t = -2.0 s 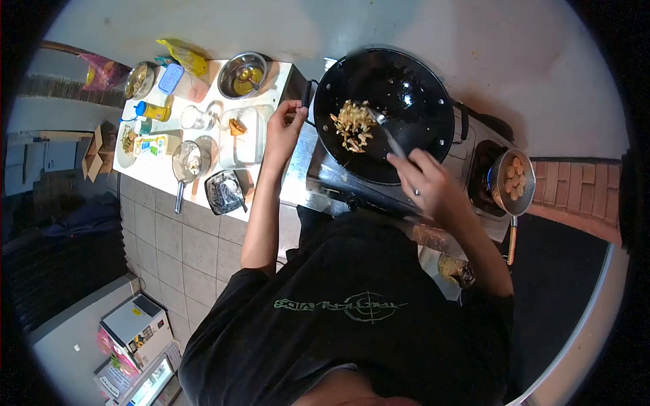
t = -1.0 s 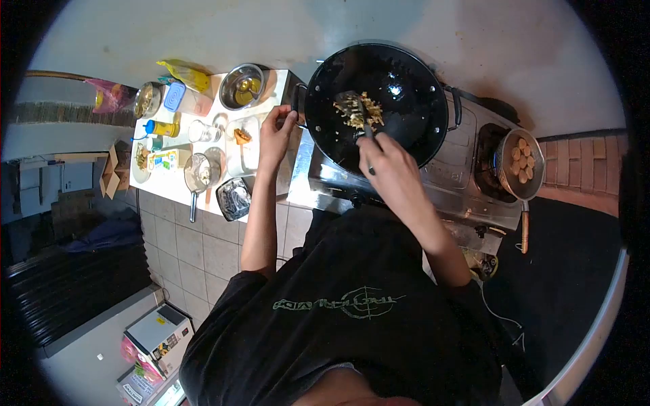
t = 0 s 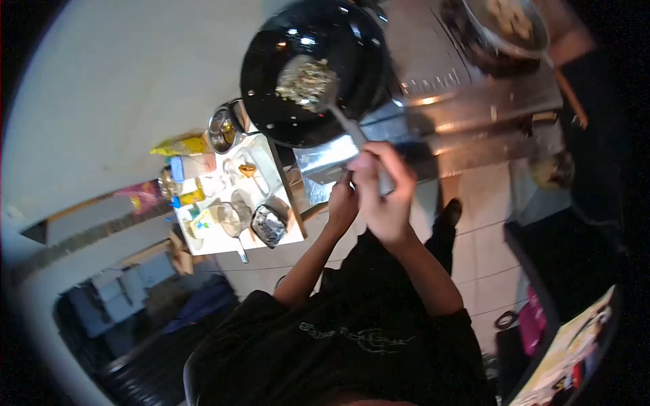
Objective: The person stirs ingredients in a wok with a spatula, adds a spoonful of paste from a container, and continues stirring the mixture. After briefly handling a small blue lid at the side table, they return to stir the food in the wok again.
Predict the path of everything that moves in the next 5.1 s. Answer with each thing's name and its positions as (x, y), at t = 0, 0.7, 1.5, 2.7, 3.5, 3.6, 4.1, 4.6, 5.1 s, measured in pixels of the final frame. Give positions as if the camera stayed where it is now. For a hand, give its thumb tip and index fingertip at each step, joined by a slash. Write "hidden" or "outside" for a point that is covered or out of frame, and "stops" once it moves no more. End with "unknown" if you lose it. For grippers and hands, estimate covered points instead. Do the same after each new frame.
slotted metal spatula: (343, 120) (390, 146) (403, 138) (250, 50) (236, 56) (242, 53) (226, 72) (259, 101) (261, 93)
left hand: (367, 182)/(361, 183) (354, 172)/(355, 177) (311, 196)/(325, 205) (235, 129)/(230, 119) (235, 129)/(228, 119) (235, 130)/(227, 120) (239, 132)/(229, 120) stops
right hand: (360, 159)/(362, 153) (372, 198)/(394, 182) (395, 164)/(397, 155) (261, 46)/(256, 44) (246, 44)/(240, 48) (252, 34)/(248, 38) (244, 66)/(231, 58) (280, 136)/(257, 110) (278, 111)/(259, 90)

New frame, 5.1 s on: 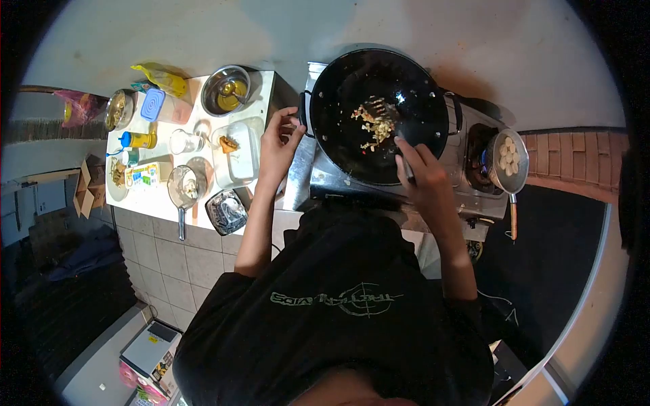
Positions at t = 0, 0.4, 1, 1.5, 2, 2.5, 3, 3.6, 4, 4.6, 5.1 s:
slotted metal spatula: (396, 139) (395, 148) (403, 107) (393, 122) (392, 146) (424, 132) (407, 94) (395, 74) (410, 85) (400, 119) (380, 171)
right hand: (399, 162)/(401, 139) (401, 174)/(399, 152) (423, 110)/(420, 107) (423, 124)/(413, 125) (407, 150)/(409, 159) (434, 118)/(438, 127) (425, 95)/(424, 88) (426, 80)/(415, 74) (435, 80)/(430, 77) (419, 110)/(412, 114) (391, 211)/(385, 195)

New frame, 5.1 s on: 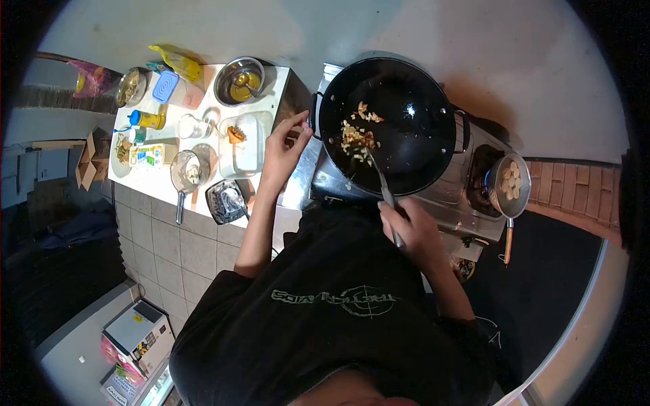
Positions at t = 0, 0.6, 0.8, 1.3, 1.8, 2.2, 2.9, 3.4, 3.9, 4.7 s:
slotted metal spatula: (382, 181) (398, 164) (439, 157) (421, 169) (412, 176) (409, 168) stops
small blue plastic lid: (166, 86) (166, 86) (166, 86) (167, 84) (169, 83) (170, 84) (136, 121) (144, 156) (142, 152) (137, 150)
metal spoon: hidden hidden hidden hidden hidden hidden hidden hidden (178, 84) (186, 68)
left hand: (311, 132)/(309, 115) (265, 121)/(252, 105) (180, 102)/(151, 105) (180, 95)/(159, 85) (180, 89)/(160, 81) (180, 94)/(160, 80) (143, 117)/(139, 121) (151, 153)/(143, 157) (149, 149)/(141, 152) (145, 148)/(136, 149)
right hand: (388, 222)/(383, 205) (402, 196)/(401, 184) (453, 174)/(450, 169) (431, 185)/(433, 178) (411, 205)/(422, 192) (410, 190)/(428, 169) (169, 81)/(166, 77) (183, 80)/(183, 73) (179, 81)/(180, 76) (196, 47)/(203, 48)

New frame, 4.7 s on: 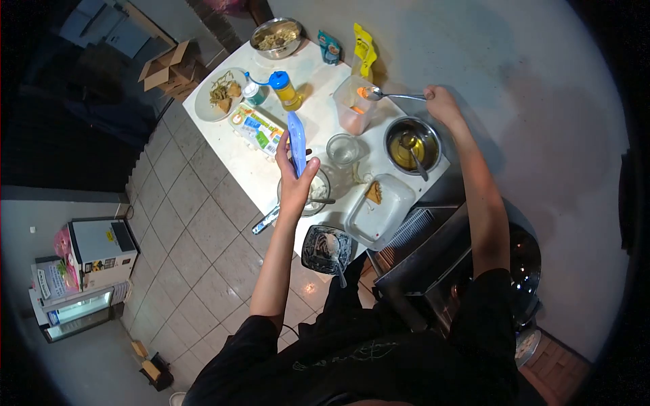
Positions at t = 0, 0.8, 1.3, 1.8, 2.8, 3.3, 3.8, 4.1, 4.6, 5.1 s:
slotted metal spatula: (487, 315) (487, 315) (487, 315) (487, 315) (487, 315) (487, 315) (487, 315) (487, 315) (487, 315) (508, 299)
small blue plastic lid: (297, 143) (388, 170) (409, 180) (402, 175) (270, 180) (361, 88) (361, 94) (353, 85) (367, 98) (367, 98)
metal spoon: (394, 95) (530, 289) (524, 301) (520, 304) (369, 98) hidden hidden hidden hidden hidden
left hand: (317, 158)/(286, 134) (400, 195)/(384, 158) (417, 205)/(405, 168) (413, 199)/(398, 163) (294, 194)/(258, 167) (376, 110)/(345, 73) (372, 116)/(344, 79) (358, 106)/(362, 84) (451, 206)/(443, 172) (481, 280)/(489, 260)
right hand: (426, 90)/(425, 94) (549, 308)/(547, 307) (536, 316)/(539, 313) (530, 319)/(536, 312) (373, 85)/(389, 85) (415, 210)/(418, 206) (420, 229)/(427, 219) (433, 273)/(440, 258) (479, 347)/(494, 342) (510, 327)/(514, 315)

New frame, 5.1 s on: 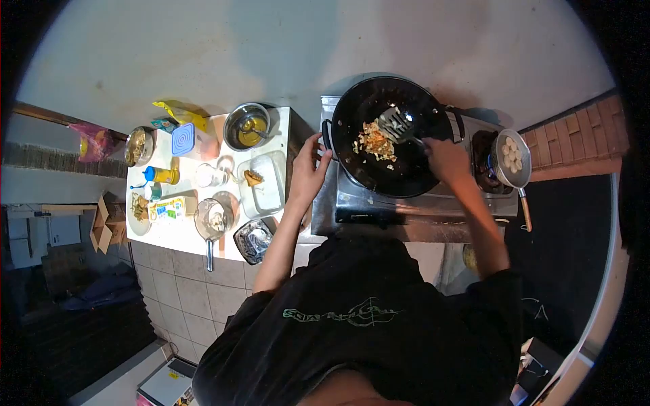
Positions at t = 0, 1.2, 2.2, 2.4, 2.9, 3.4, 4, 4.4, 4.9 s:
slotted metal spatula: (414, 139) (401, 99) (412, 160) (411, 184) (394, 156) (420, 132) (393, 105) (395, 125) (410, 133)
right hand: (434, 154)/(429, 143) (432, 100)/(425, 97) (438, 192)/(425, 163) (437, 220)/(421, 187) (418, 182)/(416, 159) (445, 146)/(441, 139) (418, 98)/(407, 96) (418, 111)/(409, 110) (435, 130)/(428, 123)

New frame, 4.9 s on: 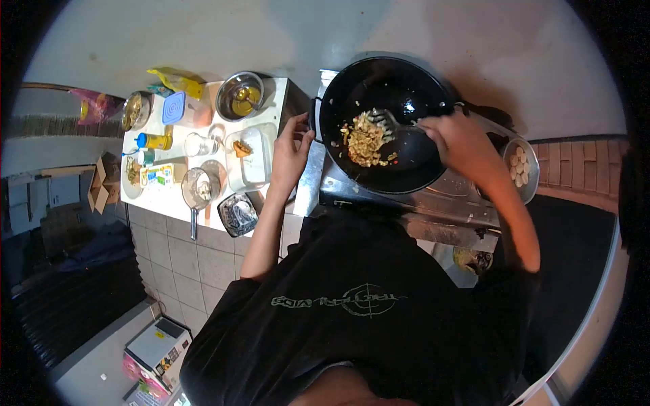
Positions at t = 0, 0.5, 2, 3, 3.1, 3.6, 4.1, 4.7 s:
slotted metal spatula: (405, 127) (402, 159) (400, 161) (400, 150) (402, 168) (398, 132) (389, 131) (414, 117)
right hand: (433, 130)/(425, 121) (415, 177)/(418, 169) (416, 174)/(413, 166) (411, 166)/(410, 157) (413, 179)/(411, 171) (415, 149)/(412, 142) (408, 145)/(407, 136) (437, 132)/(431, 124)

